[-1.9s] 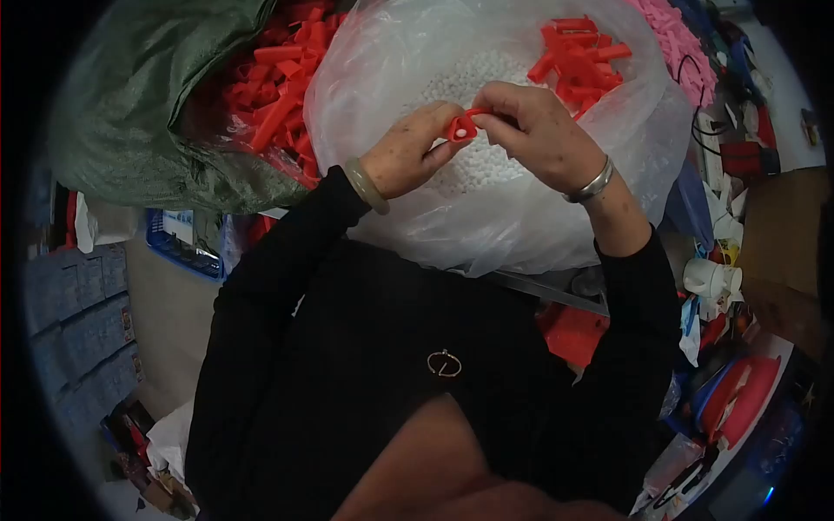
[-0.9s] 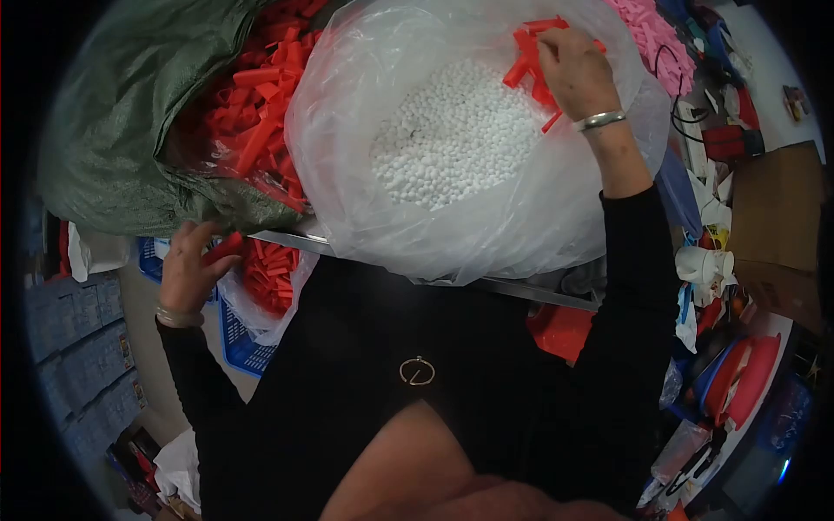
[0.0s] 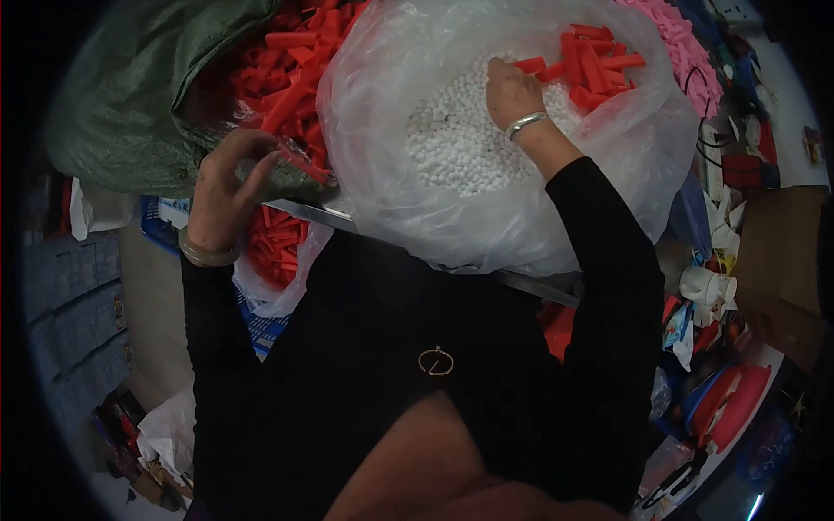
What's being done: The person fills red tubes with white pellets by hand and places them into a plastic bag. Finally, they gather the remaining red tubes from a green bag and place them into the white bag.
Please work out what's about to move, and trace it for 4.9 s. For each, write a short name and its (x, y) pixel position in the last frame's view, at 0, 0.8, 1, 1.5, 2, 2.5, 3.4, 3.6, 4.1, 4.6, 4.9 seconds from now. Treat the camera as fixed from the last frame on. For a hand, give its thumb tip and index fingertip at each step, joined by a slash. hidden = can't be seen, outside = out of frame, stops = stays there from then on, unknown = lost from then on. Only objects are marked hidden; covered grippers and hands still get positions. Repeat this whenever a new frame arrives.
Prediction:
red plastic tube: hidden (476, 136) (478, 126) (390, 113) hidden hidden hidden hidden hidden hidden hidden
red plastic tube: hidden hidden hidden hidden hidden hidden (422, 155) (442, 144) (482, 131) (491, 144) (478, 138)
left hand: (273, 159)/(274, 142) (478, 155)/(486, 115) (482, 153)/(485, 134) (397, 129)/(394, 106) (249, 201)/(238, 186) (293, 151)/(295, 135) (345, 137)/(347, 124) (366, 129)/(370, 115) (474, 146)/(475, 130) (476, 147)/(491, 126) (461, 136)/(477, 120)
right hand: (494, 83)/(497, 82) (494, 126)/(489, 137) (499, 113)/(505, 107) (444, 145)/(444, 93) (581, 34)/(589, 37) (524, 115)/(522, 111) (418, 151)/(420, 156) (450, 126)/(445, 134) (499, 113)/(492, 109) (529, 127)/(528, 113) (530, 139)/(530, 125)

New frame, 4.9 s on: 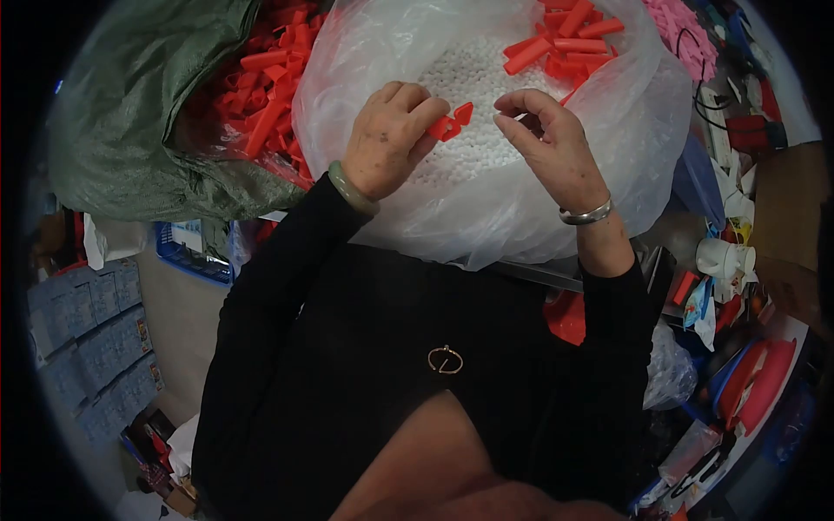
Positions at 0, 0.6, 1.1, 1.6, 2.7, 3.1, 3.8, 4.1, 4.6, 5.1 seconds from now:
red plastic tube: (447, 126) (453, 132) (435, 123) (415, 128) hidden hidden hidden hidden hidden hidden
red plastic tube: hidden hidden hidden hidden (486, 68) (476, 104) (396, 123) (414, 124) (422, 132) (307, 145)
left hand: (431, 127)/(442, 109) (461, 155)/(469, 132) (451, 140)/(444, 130) (429, 138)/(428, 120) (282, 170)/(281, 150) (306, 165)/(306, 148) (296, 153)/(297, 137) (358, 146)/(361, 119) (431, 156)/(435, 138) (321, 161)/(312, 136)
right hand: (499, 119)/(499, 106) (480, 123)/(472, 105) (455, 146)/(465, 87) (432, 155)/(417, 101) (478, 76)/(490, 69) (481, 116)/(487, 110) (387, 125)/(399, 131) (433, 102)/(435, 116) (442, 138)/(430, 105) (414, 123)/(404, 82)

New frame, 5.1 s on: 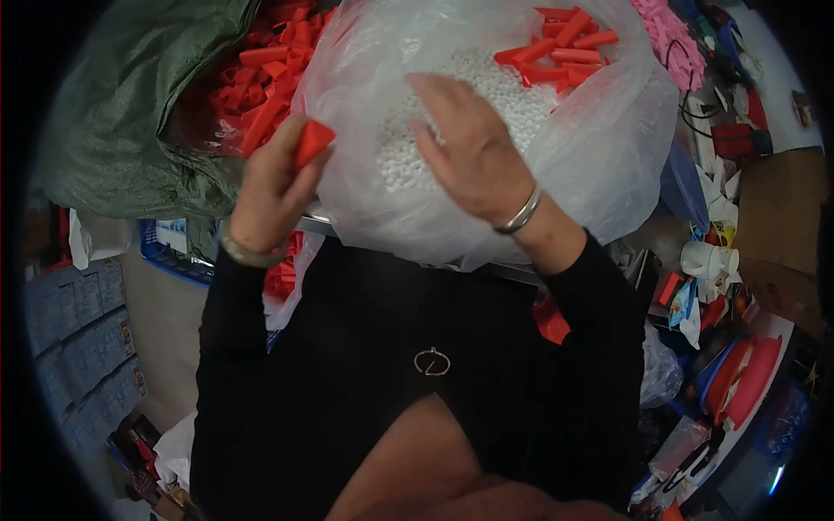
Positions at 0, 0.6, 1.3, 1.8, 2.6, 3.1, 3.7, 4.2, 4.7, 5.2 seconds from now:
red plastic tube: hidden hidden (417, 133) (449, 130) (394, 124) hidden hidden hidden hidden hidden
left hand: (324, 160)/(316, 134) (241, 182)/(235, 166) (327, 147)/(327, 130) (448, 150)/(452, 128) (400, 141)/(395, 119) (225, 229)/(212, 207) (331, 145)/(324, 124) (321, 142)/(314, 124) (372, 121)/(338, 87) (388, 50)/(374, 33)
right hand: (422, 125)/(415, 84) (498, 93)/(495, 84) (423, 114)/(417, 121) (463, 119)/(461, 115) (420, 152)/(407, 98) (540, 44)/(542, 33) (508, 103)/(514, 87) (480, 103)/(485, 97) (498, 110)/(500, 104) (504, 98)/(509, 100)

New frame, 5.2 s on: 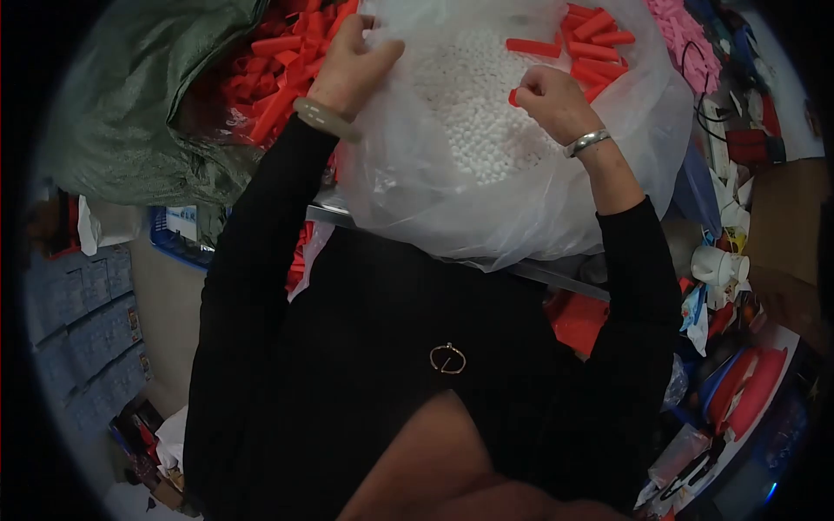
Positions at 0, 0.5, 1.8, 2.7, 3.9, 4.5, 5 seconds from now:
red plastic tube: (516, 98) hidden (455, 107) hidden hidden hidden hidden
red plastic tube: (533, 47) (533, 47) (533, 47) (533, 47) (441, 86) (463, 107) (476, 121)
left hand: (402, 40)/(388, 24) (377, 84)/(359, 56) (464, 131)/(462, 118) (232, 226)/(221, 204) (346, 132)/(349, 105) (424, 127)/(439, 82) (418, 119)/(430, 84)
right hand: (519, 93)/(524, 95) (490, 117)/(490, 122) (475, 117)/(479, 90) (561, 42)/(555, 33) (457, 82)/(461, 99) (499, 129)/(507, 126) (482, 110)/(485, 115)

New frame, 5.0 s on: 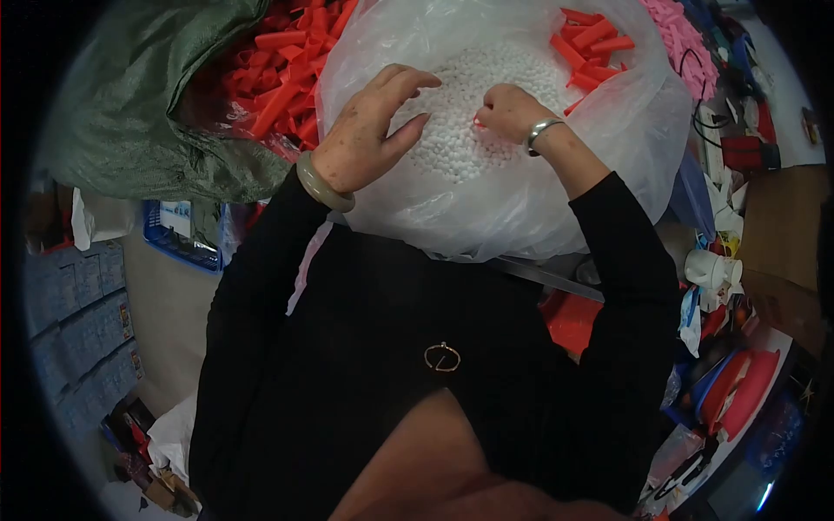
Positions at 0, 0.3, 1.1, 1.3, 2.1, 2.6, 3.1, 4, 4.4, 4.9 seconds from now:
translucent white bag of pellets: (503, 130) (503, 130) (503, 130) (503, 130) (503, 130) (511, 114) (503, 120) stops
red plastic tube: (478, 122) (435, 105) (456, 109) (447, 110) hidden hidden hidden hidden hidden hidden
red plastic tube: hidden hidden hidden hidden (539, 50) (498, 66) (444, 93) (439, 108) (281, 147) hidden
left hand: (424, 118)/(437, 83) (412, 115)/(427, 79) (465, 129)/(466, 118) (449, 121)/(452, 110) (334, 112)/(298, 74) (377, 33)/(375, 13) (346, 65)/(314, 24) (461, 124)/(460, 98) (295, 165)/(290, 140) (308, 157)/(292, 136)
right hand: (484, 112)/(486, 116) (439, 100)/(440, 107) (474, 125)/(471, 98) (474, 125)/(476, 80) (548, 56)/(544, 54) (475, 63)/(473, 61) (453, 80)/(452, 98) (453, 137)/(458, 75) (521, 63)/(521, 42) (546, 63)/(546, 62)

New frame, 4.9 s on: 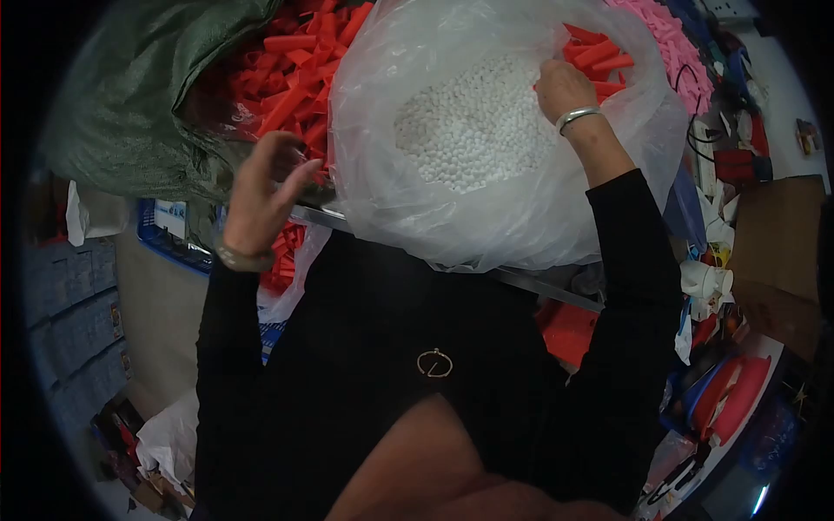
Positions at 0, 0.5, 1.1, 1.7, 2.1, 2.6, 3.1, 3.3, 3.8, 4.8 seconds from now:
red plastic tube: (537, 87) (497, 93) (465, 123) (460, 115) (369, 135) hidden hidden hidden hidden hidden
red plastic tube: hidden hidden hidden hidden hidden (555, 100) (498, 121) (494, 116) (534, 133) (443, 121)
left hand: (317, 163)/(301, 141) (401, 121)/(398, 107) (400, 119)/(386, 62) (463, 131)/(478, 114) (371, 156)/(371, 131) (279, 190)/(271, 166) (346, 138)/(335, 130) (360, 134)/(344, 134) (386, 112)/(352, 89) (378, 112)/(353, 74)
right hand: (549, 79)/(549, 78) (472, 110)/(469, 110) (480, 115)/(476, 122) (480, 133)/(478, 101) (484, 116)/(474, 82) (553, 110)/(553, 98) (516, 122)/(532, 120) (500, 137)/(523, 137) (520, 107)/(535, 105) (453, 105)/(445, 102)

